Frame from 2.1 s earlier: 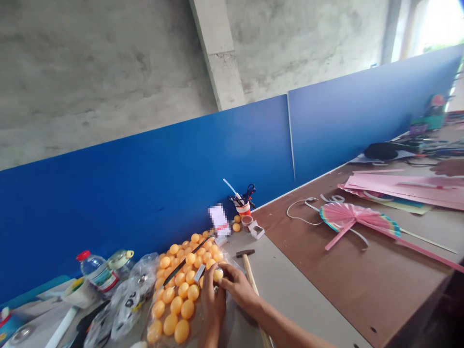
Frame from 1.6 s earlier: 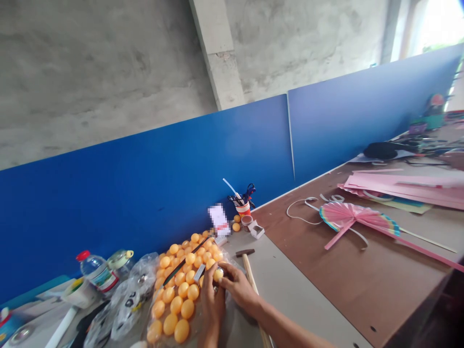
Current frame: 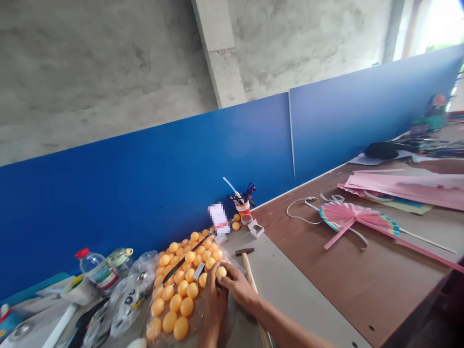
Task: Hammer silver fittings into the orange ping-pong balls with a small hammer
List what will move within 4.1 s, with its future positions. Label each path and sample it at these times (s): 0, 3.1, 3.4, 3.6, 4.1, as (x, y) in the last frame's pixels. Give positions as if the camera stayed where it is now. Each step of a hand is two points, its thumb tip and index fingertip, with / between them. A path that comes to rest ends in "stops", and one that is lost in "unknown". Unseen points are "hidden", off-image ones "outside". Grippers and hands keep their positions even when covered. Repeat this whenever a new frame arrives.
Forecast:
ping-pong ball with silver fitting: (220, 274) (203, 277) (205, 276) (203, 277) (207, 278)
small wooden-handled hammer: (252, 279) (252, 279) (256, 285) (249, 278) (244, 290)
left hand: (220, 280)/(221, 263) (211, 269)/(203, 268) (204, 268)/(204, 273) (197, 266)/(203, 268) (202, 266)/(207, 268)
right hand: (218, 281)/(211, 270) (248, 266)/(242, 260) (245, 264)/(241, 256) (233, 255)/(231, 252) (224, 272)/(223, 264)

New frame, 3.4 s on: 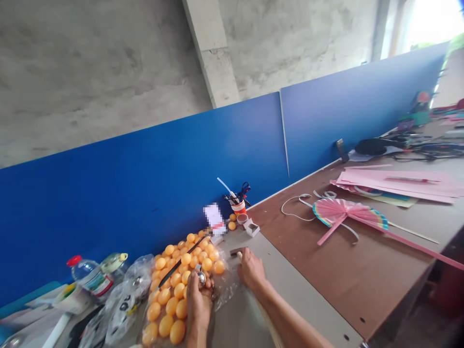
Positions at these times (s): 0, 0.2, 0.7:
small wooden-handled hammer: (251, 284) (244, 278) (238, 291)
right hand: (242, 264)/(238, 255) (228, 255)/(227, 252) (219, 273)/(219, 265)

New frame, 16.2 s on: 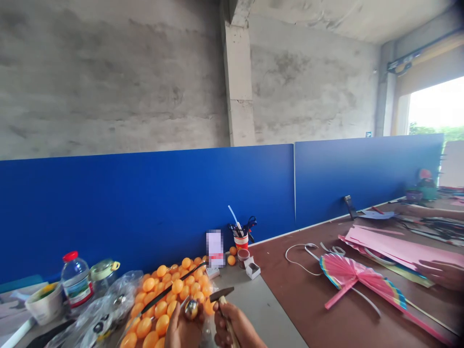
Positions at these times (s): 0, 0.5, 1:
right hand: (220, 300)/(215, 308) (222, 301)/(215, 312) (213, 307)/(212, 314)

